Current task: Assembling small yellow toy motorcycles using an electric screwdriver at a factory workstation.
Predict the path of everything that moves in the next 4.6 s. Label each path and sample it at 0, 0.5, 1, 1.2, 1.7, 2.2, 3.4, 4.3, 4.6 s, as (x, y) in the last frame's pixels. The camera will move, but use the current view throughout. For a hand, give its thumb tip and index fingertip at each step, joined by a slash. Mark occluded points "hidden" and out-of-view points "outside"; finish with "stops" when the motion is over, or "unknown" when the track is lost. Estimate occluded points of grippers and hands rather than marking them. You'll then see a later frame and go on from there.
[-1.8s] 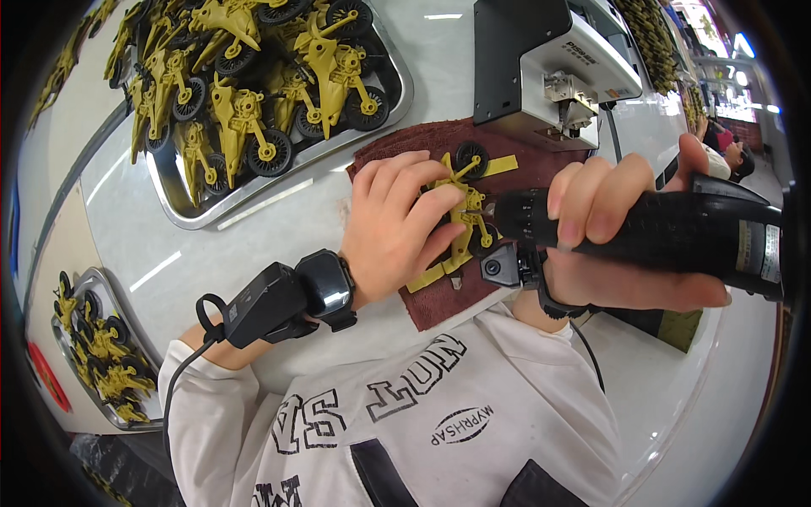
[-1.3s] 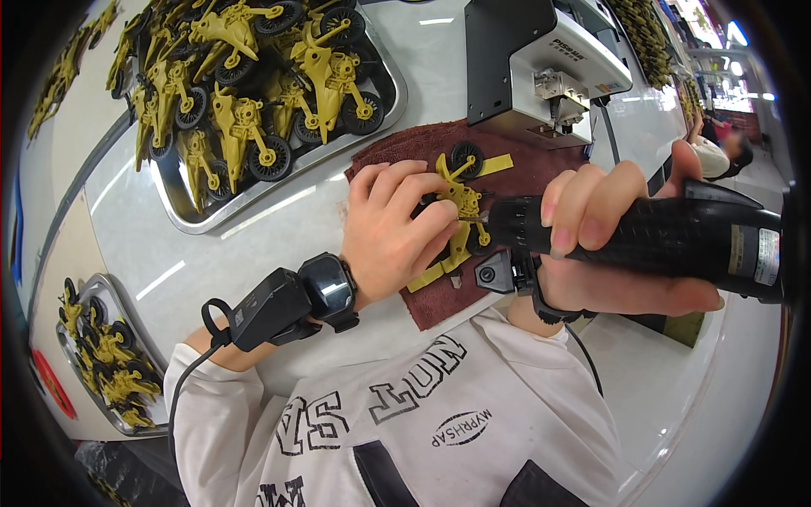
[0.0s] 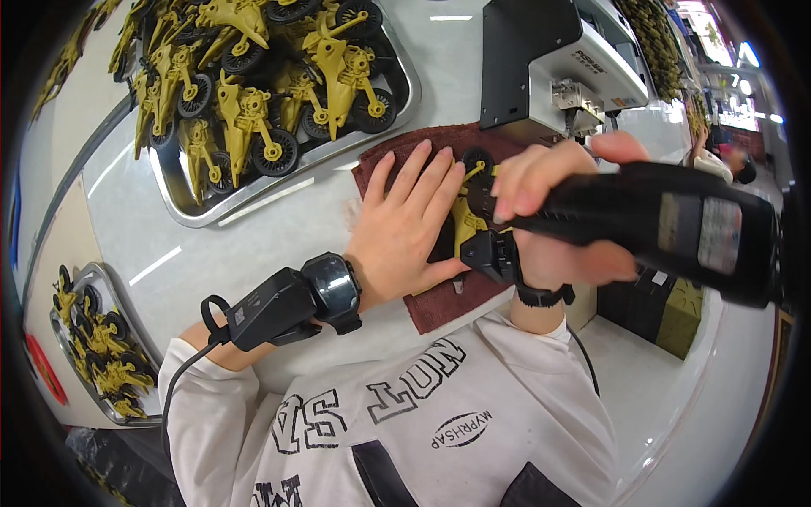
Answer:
black electric screwdriver: (634, 215) (690, 235) (690, 235) (670, 185) (644, 147) (707, 160) (657, 240) (701, 171) (651, 303)
right hand: (636, 300)/(592, 111) (717, 320)/(721, 171) (717, 302)/(698, 139) (711, 247)/(655, 94) (633, 182)/(589, 80) (748, 176)/(704, 102) (673, 299)/(636, 151) (748, 209)/(689, 100) (647, 377)/(657, 218)

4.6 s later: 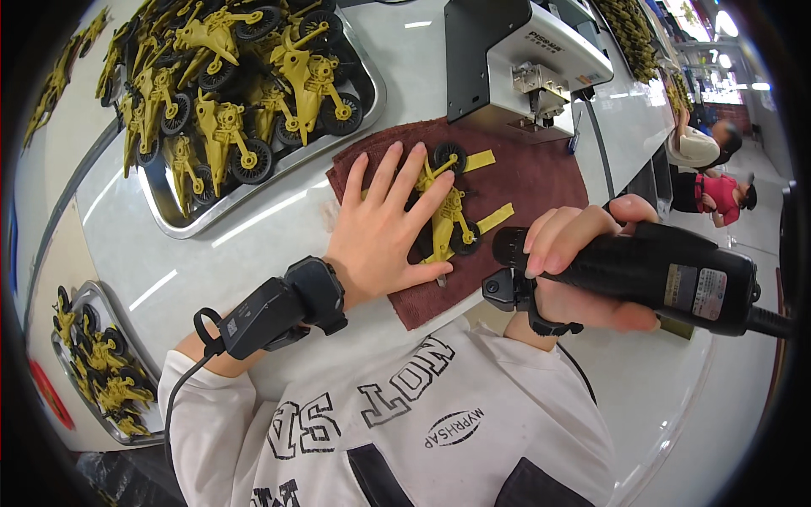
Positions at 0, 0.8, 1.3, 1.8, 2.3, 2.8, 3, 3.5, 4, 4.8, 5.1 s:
black electric screwdriver: (634, 269) (612, 253) (687, 186) (642, 247) (596, 286) (633, 267) (623, 180) (621, 183) (620, 173) (622, 181) (619, 173)
yellow toy motorcycle: (446, 208) (446, 209) (446, 209) (445, 208) (444, 207) (449, 210) (447, 209) (83, 355) hidden hidden hidden
yellow toy motorcycle: hidden hidden hidden hidden hidden hidden hidden hidden (104, 74) (451, 192) (451, 192)
right hand: (641, 348)/(627, 182) (588, 301)/(606, 191) (724, 215)/(700, 118) (668, 314)/(642, 163) (551, 359)/(556, 222) (627, 317)/(630, 200) (628, 165)/(632, 135) (619, 177)/(617, 133) (617, 164)/(613, 130) (628, 164)/(622, 141) (625, 157)/(618, 133)

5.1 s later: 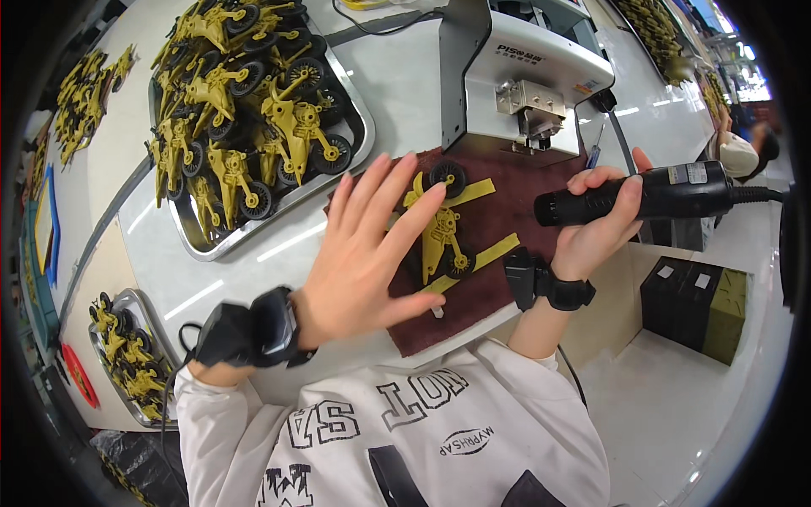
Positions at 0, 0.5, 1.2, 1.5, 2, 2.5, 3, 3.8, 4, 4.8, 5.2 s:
black electric screwdriver: (634, 196) (637, 215) (696, 162) (677, 122) (682, 111) (637, 248) (553, 233) (642, 267) (646, 270) (693, 222) (669, 98)
left hand: (429, 290)/(431, 188) (433, 289)/(436, 213) (440, 299)/(437, 218) (438, 300)/(434, 213) (435, 297)/(418, 196) (436, 295)/(418, 195) (436, 294)/(423, 199) (413, 363)/(429, 343) (411, 356)/(419, 344) (391, 308)/(359, 205) (446, 342)/(449, 234)
right hand: (637, 176)/(633, 148) (657, 209)/(644, 165) (738, 159)/(706, 84) (699, 97)/(671, 49) (701, 73)/(673, 34) (682, 289)/(637, 123) (511, 265)/(518, 115) (718, 315)/(708, 197) (711, 307)/(698, 205) (757, 254)/(739, 168) (670, 57)/(657, 35)

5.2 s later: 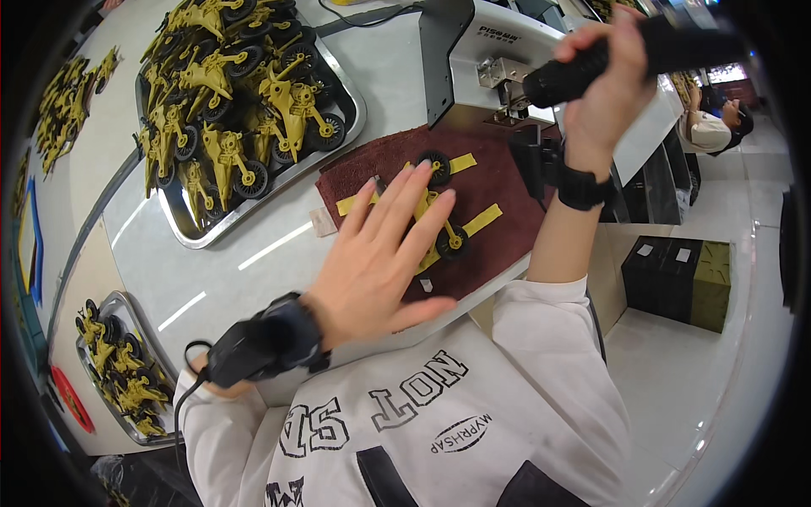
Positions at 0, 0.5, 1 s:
black electric screwdriver: (627, 58) (606, 160) (546, 83)
left hand: (450, 303)/(444, 193) (435, 264)/(429, 189) (433, 268)/(430, 205)
right hand: (624, 24)/(613, 10) (621, 165)/(580, 74) (504, 80)/(508, 45)

